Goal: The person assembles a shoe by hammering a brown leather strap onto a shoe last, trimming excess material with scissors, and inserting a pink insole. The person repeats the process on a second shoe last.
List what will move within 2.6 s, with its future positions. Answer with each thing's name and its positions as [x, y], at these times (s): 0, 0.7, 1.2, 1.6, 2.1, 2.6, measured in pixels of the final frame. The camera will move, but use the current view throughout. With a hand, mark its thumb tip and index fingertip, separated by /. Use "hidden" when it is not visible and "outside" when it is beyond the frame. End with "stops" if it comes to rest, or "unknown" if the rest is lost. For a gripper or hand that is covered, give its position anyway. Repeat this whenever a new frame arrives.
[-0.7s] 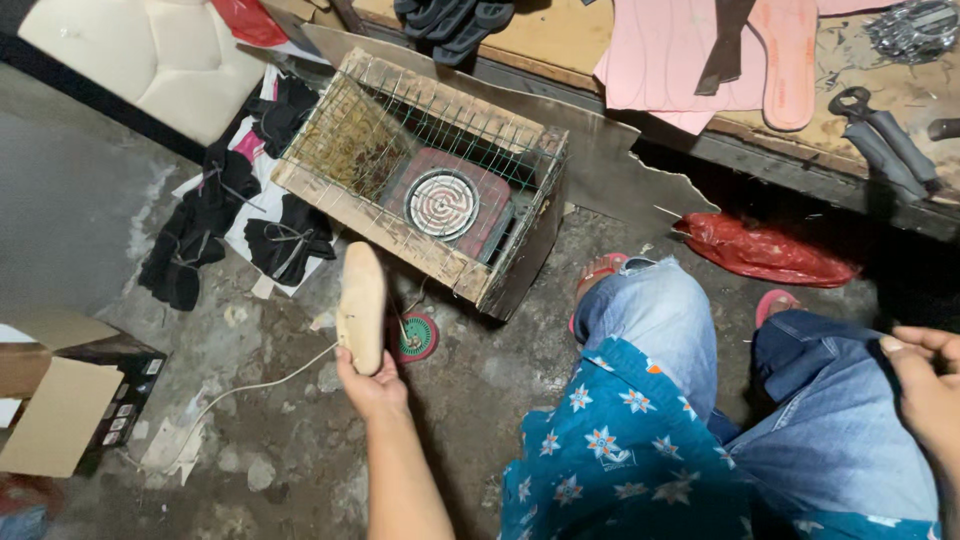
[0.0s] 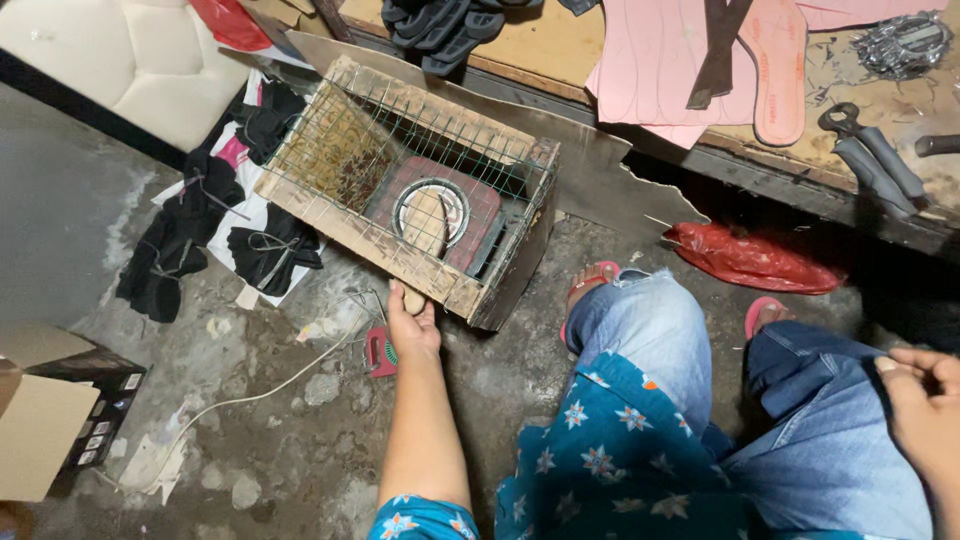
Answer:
beige wooden shoe last: [423, 245] [422, 243] [420, 237] [421, 236] [365, 325] hidden
left hand: [390, 276]/[397, 272] [393, 278]/[398, 276] [394, 268]/[400, 261] [393, 268]/[398, 259] [348, 305]/[359, 301] unknown
right hand: [883, 356]/[893, 360] [879, 361]/[890, 363] [875, 355]/[887, 356] [870, 355]/[883, 355] [855, 356]/[867, 351] [844, 352]/[851, 346]

